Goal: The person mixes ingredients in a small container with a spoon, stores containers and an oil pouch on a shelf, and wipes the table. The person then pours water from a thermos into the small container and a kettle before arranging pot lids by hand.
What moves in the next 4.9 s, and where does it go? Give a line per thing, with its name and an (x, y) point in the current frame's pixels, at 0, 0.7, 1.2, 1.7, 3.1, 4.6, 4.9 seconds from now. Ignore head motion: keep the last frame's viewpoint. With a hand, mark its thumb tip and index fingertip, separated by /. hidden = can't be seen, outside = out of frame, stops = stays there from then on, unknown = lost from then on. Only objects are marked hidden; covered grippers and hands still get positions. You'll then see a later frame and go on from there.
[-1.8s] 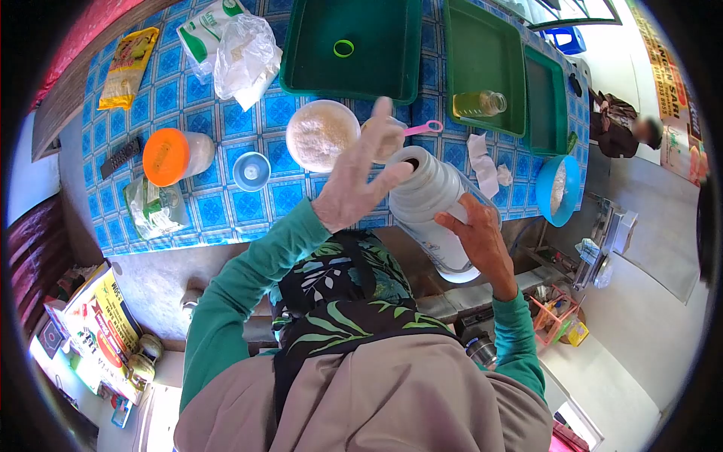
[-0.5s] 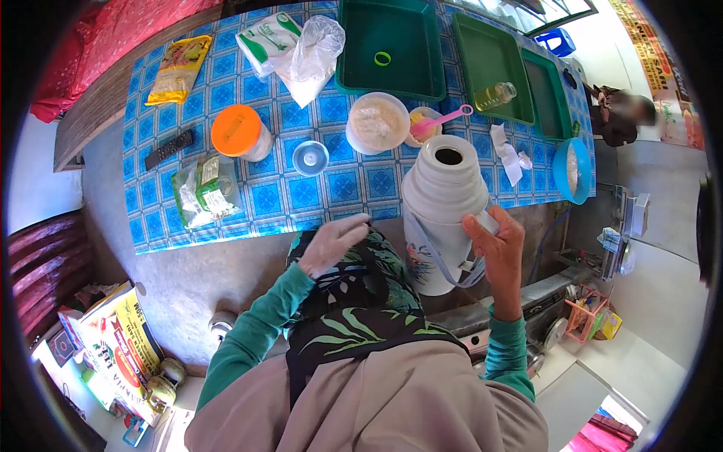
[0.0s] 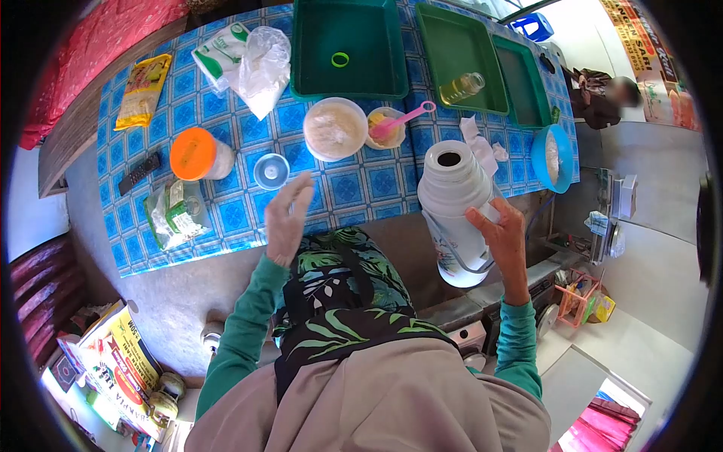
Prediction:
white floral thermos: (456, 212) (384, 187) (282, 179) (319, 163) (376, 183) (396, 170) (392, 174)
left hand: (309, 193)/(309, 181) (345, 274)/(358, 268) (272, 292)/(273, 265) (309, 224)/(294, 175) (405, 180)/(375, 176) (405, 166)/(381, 163) (399, 174)/(379, 164)
right hand: (468, 208)/(478, 207) (437, 202)/(444, 211) (310, 202)/(309, 203) (325, 214)/(303, 186) (418, 151)/(412, 133) (414, 142)/(403, 133) (417, 146)/(397, 128)

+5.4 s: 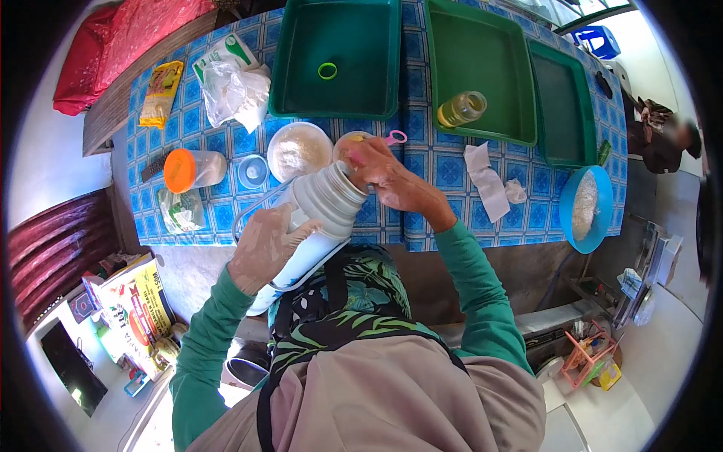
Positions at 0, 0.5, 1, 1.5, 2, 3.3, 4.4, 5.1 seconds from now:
left hand: (305, 232)/(299, 213) (317, 228)/(294, 222) (312, 228)/(310, 206) (327, 207)/(307, 199) (322, 199)/(299, 193) (308, 217)/(299, 197) (323, 211)/(302, 206) (321, 216)/(306, 201)
right hand: (374, 188)/(346, 185) (422, 200)/(400, 190) (420, 230)/(402, 220) (422, 233)/(410, 222) (426, 226)/(410, 216) (418, 237)/(403, 227) (423, 239)/(409, 231) (421, 241)/(406, 234)

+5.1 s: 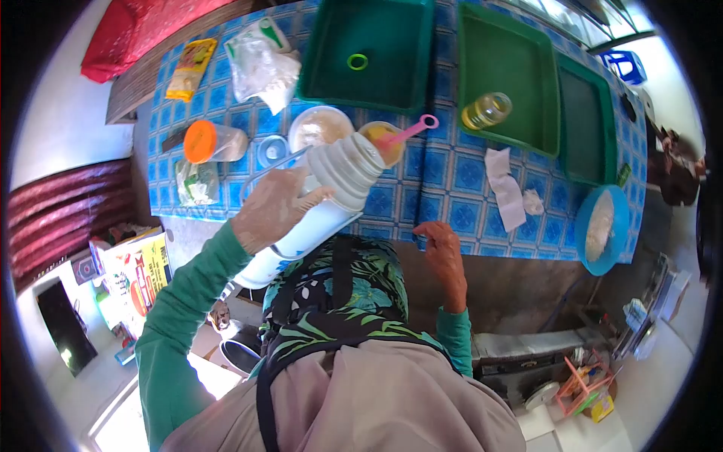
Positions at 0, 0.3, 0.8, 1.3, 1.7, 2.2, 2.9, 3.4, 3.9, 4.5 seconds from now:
white floral thermos: (311, 203) (290, 204) (190, 226) (157, 223) (166, 162) (176, 124) (183, 128) stops
pink plastic spoon: (407, 133) (407, 133) (407, 133) (407, 133) (407, 133) (407, 133) (397, 138) (405, 134) (370, 159) (378, 137)
clear jar with orange lid: (215, 142) (215, 142) (215, 142) (208, 141) (200, 88) (203, 87) stops
left hand: (335, 193)/(322, 178) (278, 214)/(264, 204) (140, 261)/(145, 279) (123, 256)/(129, 273) (125, 201)/(130, 218) (132, 156)/(135, 173) (138, 165)/(147, 164) (171, 230)/(165, 217) (380, 190)/(347, 152) (402, 172)/(352, 147)
right hand: (433, 239)/(419, 230) (417, 236)/(403, 228) (282, 211)/(269, 204) (198, 160)/(178, 135) (192, 110)/(175, 90) (252, 149)/(237, 138) (397, 128)/(416, 119) (412, 134)/(421, 132) (373, 166)/(369, 156) (377, 139)/(375, 133)

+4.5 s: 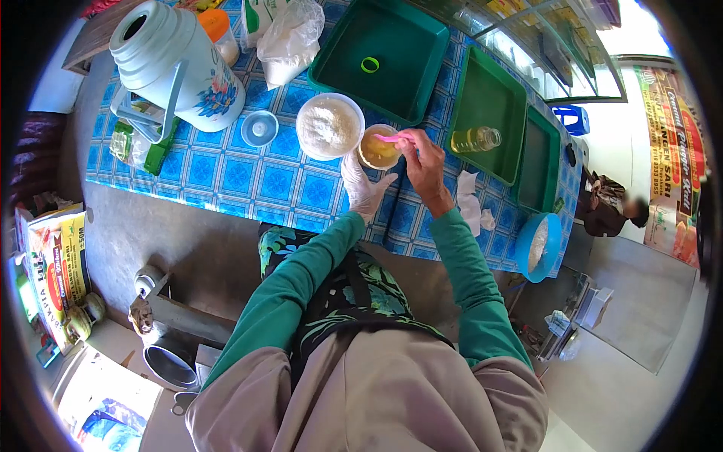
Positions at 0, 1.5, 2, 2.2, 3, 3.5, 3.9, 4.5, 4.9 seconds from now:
pink plastic spoon: (392, 139) (404, 146) (394, 151) (396, 150) (393, 157) (406, 154) (400, 156) (404, 152) (407, 160)
left hand: (395, 177)/(357, 142) (396, 161)/(359, 140) (395, 162)/(359, 140) (394, 161)/(360, 141) (390, 169)/(361, 140) (365, 194)/(343, 167) (309, 204)/(292, 185) (289, 205)/(275, 192) (291, 204)/(269, 187)
right hand: (402, 140)/(402, 135) (407, 138)/(407, 140) (397, 151)/(394, 145) (391, 152)/(393, 148) (398, 160)/(397, 154) (413, 145)/(415, 143) (416, 158)/(418, 152) (409, 144)/(410, 143) (423, 157)/(430, 150)

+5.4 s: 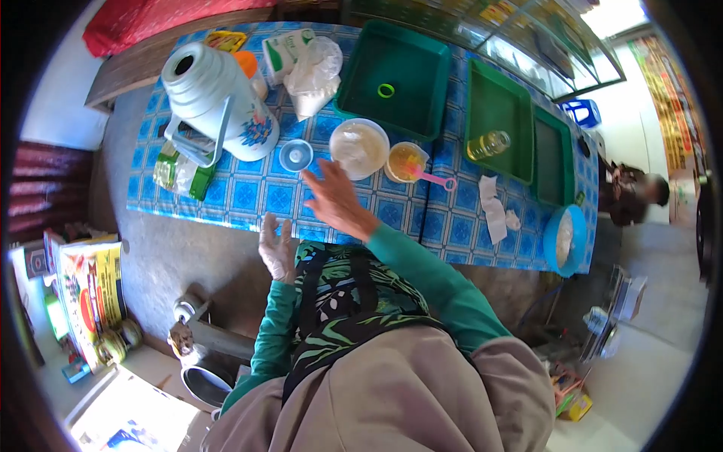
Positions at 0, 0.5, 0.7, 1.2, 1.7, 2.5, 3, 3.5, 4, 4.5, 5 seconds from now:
metal kettle: hidden hidden hidden hidden hidden hidden hidden (189, 314) (191, 308) (175, 306) (189, 321)
round metal kettle lid with black knob: hidden hidden hidden hidden hidden hidden hidden hidden hidden (175, 312) (210, 325)
left hand: (286, 223)/(270, 214) (249, 222)/(243, 213) (268, 217)/(264, 205) (314, 246)/(318, 236) (350, 286)/(351, 276) (318, 302)/(322, 296) (200, 296)/(205, 293) (183, 257)/(187, 254) (192, 250)/(196, 247) (196, 268)/(200, 265) (213, 297)/(217, 297)
right hand: (310, 200)/(306, 172) (286, 174)/(280, 159) (288, 184)/(284, 164) (375, 294)/(375, 296) (316, 359)/(314, 358) (188, 302)/(190, 300) (153, 304)/(155, 304) (181, 298)/(181, 298) (185, 314)/(186, 312) (172, 325)/(174, 323) (177, 339)/(181, 335)

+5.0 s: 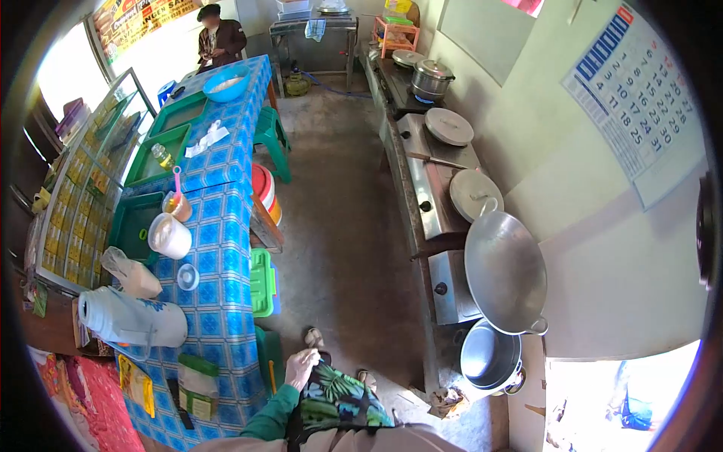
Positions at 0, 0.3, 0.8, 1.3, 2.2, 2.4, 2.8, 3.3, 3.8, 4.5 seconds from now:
white floral thermos: (133, 320) (133, 320) (133, 320) (133, 320) (133, 320) (133, 320) (133, 320) (133, 320) (131, 325) (124, 238)
metal kettle: (411, 400) (400, 376) (325, 197) (223, 124) (207, 126) stops
round metal kettle lid with black knob: (402, 373) (377, 321) (319, 193) (214, 109) (193, 108) (192, 110) (185, 97) (179, 236) (151, 433) (117, 378)
left hand: (314, 355)/(318, 352) (266, 299)/(270, 297) (230, 198)/(232, 200) (201, 127)/(187, 141) (199, 133)/(180, 140) (206, 146)/(190, 149) (194, 173)/(189, 180) (173, 261)/(180, 264) (160, 451)/(161, 449) (125, 402)/(126, 398)
right hand: (430, 407)/(425, 404) (409, 365)/(403, 363) (346, 213)/(345, 216) (235, 116)/(235, 124) (244, 107)/(240, 111) (201, 102)/(201, 100) (187, 91)/(187, 93) (174, 225)/(173, 233) (124, 346)/(129, 343) (97, 202)/(106, 210)

